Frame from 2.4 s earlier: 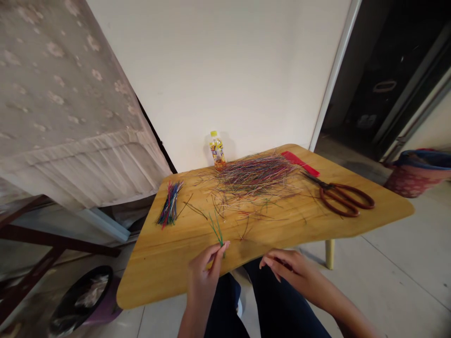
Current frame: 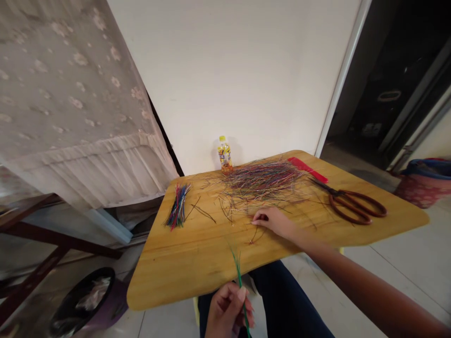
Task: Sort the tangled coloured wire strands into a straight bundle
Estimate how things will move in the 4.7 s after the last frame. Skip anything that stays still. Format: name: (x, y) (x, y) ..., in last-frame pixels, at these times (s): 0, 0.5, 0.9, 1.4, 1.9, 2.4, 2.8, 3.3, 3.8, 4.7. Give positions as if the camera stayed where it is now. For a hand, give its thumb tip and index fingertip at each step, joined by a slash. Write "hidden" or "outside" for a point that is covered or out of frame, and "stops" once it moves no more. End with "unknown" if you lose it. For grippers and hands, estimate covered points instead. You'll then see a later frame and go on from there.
bundle of green wire strands: (240, 284) (233, 283) (242, 252) (242, 253) (254, 255) (253, 250) (254, 249) (260, 253) stops
left hand: (243, 288)/(244, 300) (237, 280)/(237, 291) (239, 248)/(242, 256) (240, 249)/(245, 257) (259, 256)/(257, 264) (248, 262)/(253, 258) (246, 258)/(252, 256) (250, 262)/(254, 266) (245, 270)/(253, 258) (246, 262)/(254, 256)
right hand: (254, 222)/(254, 225) (255, 217)/(256, 221) (248, 230)/(249, 234) (250, 234)/(244, 236) (257, 258)/(253, 253) (252, 244)/(257, 256) (251, 252)/(253, 256) (256, 256)/(264, 273) (258, 252)/(263, 268) (256, 253)/(258, 270)

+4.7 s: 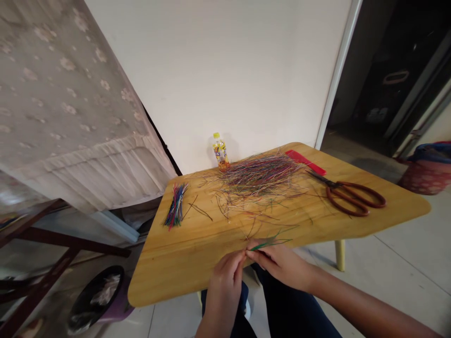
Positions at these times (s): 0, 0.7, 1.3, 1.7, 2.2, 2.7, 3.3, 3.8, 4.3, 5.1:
bundle of green wire strands: (252, 250) (254, 269) (253, 264) (257, 266) (257, 260) (258, 257) (264, 257) (262, 259) (255, 255) (254, 255)
left hand: (240, 259)/(248, 252) (255, 282)/(255, 289) (248, 270)/(248, 275) (246, 256)/(243, 278) (246, 266)/(251, 260) (248, 266)/(256, 263) (268, 265)/(267, 269) (255, 267)/(259, 276) (246, 257)/(250, 281) (247, 253)/(247, 278)
right hand: (248, 250)/(252, 266) (251, 274)/(259, 289) (249, 266)/(254, 278) (250, 266)/(251, 281) (255, 261)/(258, 273) (255, 259)/(257, 267) (264, 252)/(273, 270) (257, 259)/(265, 274) (252, 256)/(260, 275) (256, 260)/(263, 277)

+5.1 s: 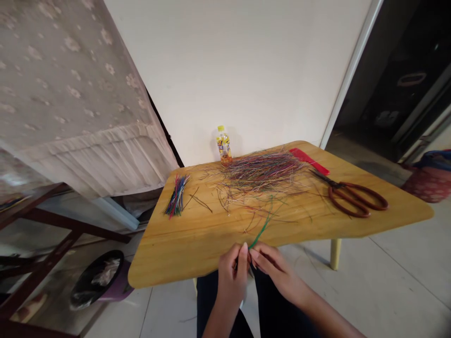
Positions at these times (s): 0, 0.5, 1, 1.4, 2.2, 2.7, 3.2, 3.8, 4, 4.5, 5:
bundle of green wire strands: (252, 247) (254, 249) (254, 244) (256, 250) (259, 243) (261, 250) (262, 250) (259, 249) (261, 252) (276, 264) (294, 252)
left hand: (245, 245)/(243, 268) (248, 247)/(251, 270) (248, 252)/(252, 250) (246, 254)/(253, 262) (250, 251)/(256, 257) (252, 256)/(258, 258) (251, 255)/(256, 255) (251, 257)/(255, 253) (254, 262)/(257, 256) (263, 278)/(265, 273) (293, 310)/(282, 257)
right hand: (253, 251)/(259, 268) (257, 245)/(255, 253) (256, 244)/(259, 258) (257, 249)/(258, 262) (259, 246)/(253, 253) (257, 244)/(256, 258) (257, 243)/(256, 251) (259, 252)/(259, 270) (262, 255)/(261, 272) (271, 270)/(270, 287) (289, 255)/(288, 271)

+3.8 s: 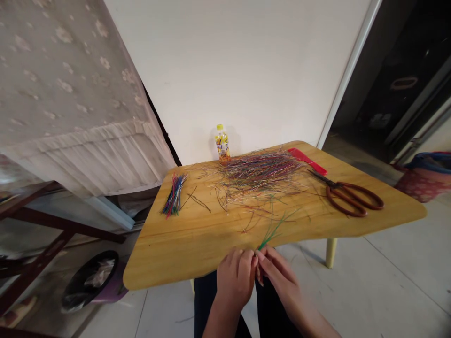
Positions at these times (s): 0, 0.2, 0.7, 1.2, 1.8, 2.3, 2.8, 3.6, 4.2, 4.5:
bundle of green wire strands: (259, 250) (261, 252) (277, 265) (294, 253) (296, 250) (275, 287) (277, 293) (267, 295) (252, 245) (257, 252)
left hand: (250, 257)/(254, 254) (254, 263)/(257, 257) (264, 279)/(265, 274) (294, 312)/(282, 258) (284, 293)/(277, 249) (270, 288)/(268, 249) (282, 328)/(271, 278) (273, 314)/(265, 274) (247, 258)/(249, 253) (250, 259)/(251, 270)
right hand: (259, 252)/(258, 271) (261, 256)/(261, 273) (271, 271)/(270, 288) (289, 255)/(288, 272) (290, 251)/(292, 269) (271, 282)/(274, 285) (271, 288)/(274, 297) (259, 288)/(262, 281) (251, 244)/(255, 259) (253, 246)/(258, 260)

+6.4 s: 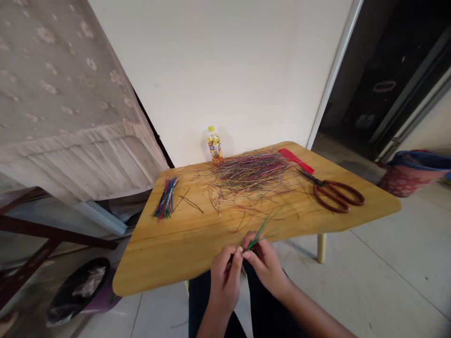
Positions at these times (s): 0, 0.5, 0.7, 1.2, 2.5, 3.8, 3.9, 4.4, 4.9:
bundle of green wire strands: (249, 247) (259, 253) (253, 249) (252, 245) (247, 248) (255, 253) (253, 249) (253, 250) (255, 256)
left hand: (239, 252)/(244, 263) (250, 261)/(254, 275) (243, 262)/(252, 264) (245, 253)/(253, 261) (241, 252)/(247, 265) (191, 253)/(208, 242) (191, 253)/(208, 242) (241, 264)/(241, 268) (237, 265)/(236, 294)
right hand: (241, 251)/(244, 251) (252, 263)/(251, 253) (248, 254)/(244, 263) (249, 251)/(243, 257) (255, 245)/(246, 241) (249, 251)/(248, 250) (251, 249)/(250, 248) (255, 246)/(255, 246) (257, 250)/(256, 245)

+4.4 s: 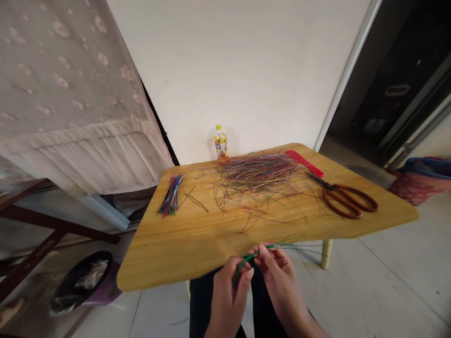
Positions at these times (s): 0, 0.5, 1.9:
left hand: (247, 265)/(247, 269) (244, 267)/(242, 296) (222, 262)/(221, 293)
right hand: (262, 247)/(262, 248) (264, 252)/(263, 247) (285, 232)/(277, 247)

